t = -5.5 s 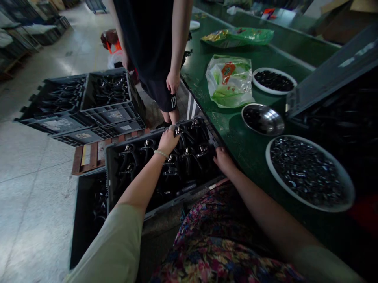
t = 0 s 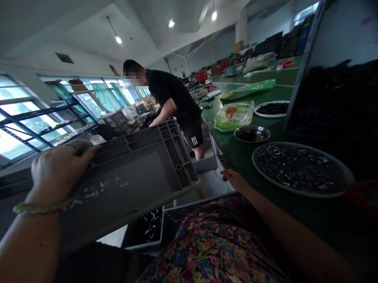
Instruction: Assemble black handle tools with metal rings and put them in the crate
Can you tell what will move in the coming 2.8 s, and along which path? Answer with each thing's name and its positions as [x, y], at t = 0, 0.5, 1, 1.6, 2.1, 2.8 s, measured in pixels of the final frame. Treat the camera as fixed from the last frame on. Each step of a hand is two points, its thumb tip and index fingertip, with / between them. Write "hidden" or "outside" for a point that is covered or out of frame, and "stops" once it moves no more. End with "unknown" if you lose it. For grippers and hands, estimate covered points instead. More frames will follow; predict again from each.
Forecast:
grey crate with blue liner: hidden [159, 160] [166, 162] [182, 171] [181, 171] [180, 174]
right hand: [223, 172]/[220, 177] [210, 152]/[208, 158] [203, 159]/[204, 166] [217, 172]/[217, 175] [218, 176]/[218, 179] [221, 180]/[220, 181]

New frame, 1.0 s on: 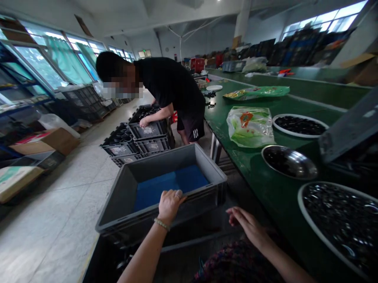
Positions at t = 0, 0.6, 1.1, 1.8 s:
grey crate with blue liner: [162, 193] [185, 204] [184, 206] [186, 217]
left hand: [184, 195]/[179, 196] [206, 241]/[206, 228] [188, 245]/[189, 232] [194, 246]/[193, 231]
right hand: [235, 207]/[228, 211] [240, 213]/[238, 216] [239, 218]/[239, 222] [251, 233]/[246, 232]

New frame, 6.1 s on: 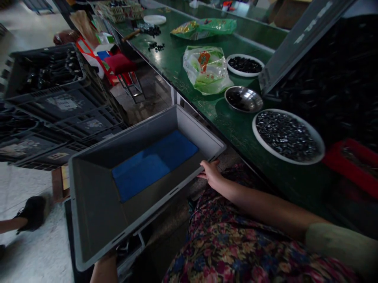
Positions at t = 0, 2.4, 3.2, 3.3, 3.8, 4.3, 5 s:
grey crate with blue liner: [146, 177] [350, 149] stops
right hand: [201, 163]/[209, 161] outside outside outside outside outside outside

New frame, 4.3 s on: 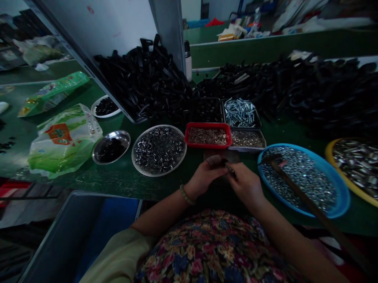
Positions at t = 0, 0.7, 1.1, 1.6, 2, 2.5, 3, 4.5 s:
silver bolt: [230, 170] [219, 169] [206, 163] [212, 168] [274, 172] [321, 183] [282, 176] [236, 152]
small black plastic cap: [223, 163] [217, 172] [213, 167] [217, 177] [278, 183] [329, 187] [289, 187] [243, 159]
curved dark metal washer: hidden hidden [174, 145] [188, 147] [264, 164] [267, 165] [271, 166] [239, 156]
small silver nut: hidden hidden hidden hidden hidden [297, 172] [273, 163] [238, 154]
left hand: [229, 171]/[226, 159] [216, 172]/[218, 167] [178, 150]/[181, 148] [189, 151]/[188, 150] [269, 177]/[269, 167] [291, 179]/[300, 172] [277, 169]/[275, 165] [188, 112]/[190, 108]
right hand: [227, 170]/[223, 165] [221, 165]/[221, 165] [214, 167]/[212, 164] [220, 180]/[213, 174] [281, 186]/[277, 177] [329, 188]/[329, 183] [289, 189]/[285, 182] [245, 158]/[242, 155]

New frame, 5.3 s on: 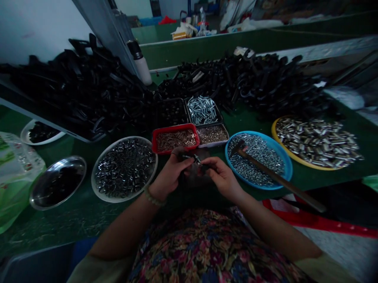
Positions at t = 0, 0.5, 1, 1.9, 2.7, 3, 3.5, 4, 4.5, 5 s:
wooden-handled hammer: [269, 172] [269, 172] [269, 172] [269, 172] [269, 172] [269, 172] [249, 161] [236, 165] [271, 170] [271, 170]
small black plastic cap: [203, 167] [208, 183] [204, 182] hidden hidden hidden hidden hidden hidden hidden
black handle body: [185, 161] [195, 176] [191, 175] [196, 167] [195, 166] [194, 167] [196, 166] [197, 169] [198, 155] [194, 154]
left hand: [195, 160]/[189, 152] [205, 188]/[198, 167] [198, 181]/[190, 166] [197, 174]/[200, 161] [195, 173]/[193, 157] [195, 173]/[193, 157] [195, 173]/[192, 156] [195, 173]/[199, 159] [194, 147]/[195, 143] [200, 156]/[191, 145]
right hand: [206, 172]/[200, 165] [210, 184]/[206, 170] [205, 182]/[204, 172] [184, 141]/[183, 139] [199, 157]/[198, 158] [198, 161]/[196, 158] [237, 162]/[233, 154] [227, 163]/[224, 156] [285, 137]/[281, 133] unknown

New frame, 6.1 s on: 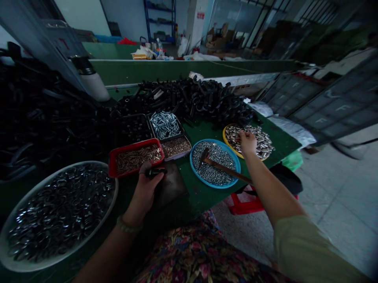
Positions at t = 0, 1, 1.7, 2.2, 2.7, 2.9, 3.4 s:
black handle body: [155, 172] [156, 168] [143, 167] [154, 176] [157, 182] [153, 183] hidden
shiny metal sleeve: [240, 134] [162, 165] [144, 163] [156, 171] [157, 179] hidden hidden
black lever handle: hidden hidden [196, 126] [180, 189] [178, 203] [174, 204] hidden
left hand: [162, 172]/[151, 163] [167, 171]/[168, 165] [146, 164]/[149, 163] [159, 176]/[160, 169] [159, 180]/[161, 178] [156, 182]/[157, 179] [151, 195]/[159, 181]
right hand: [240, 131]/[240, 133] [164, 162]/[158, 159] [190, 121]/[191, 118] [163, 163]/[168, 173] [155, 168]/[160, 179] [152, 171]/[155, 181] [147, 156]/[149, 155]

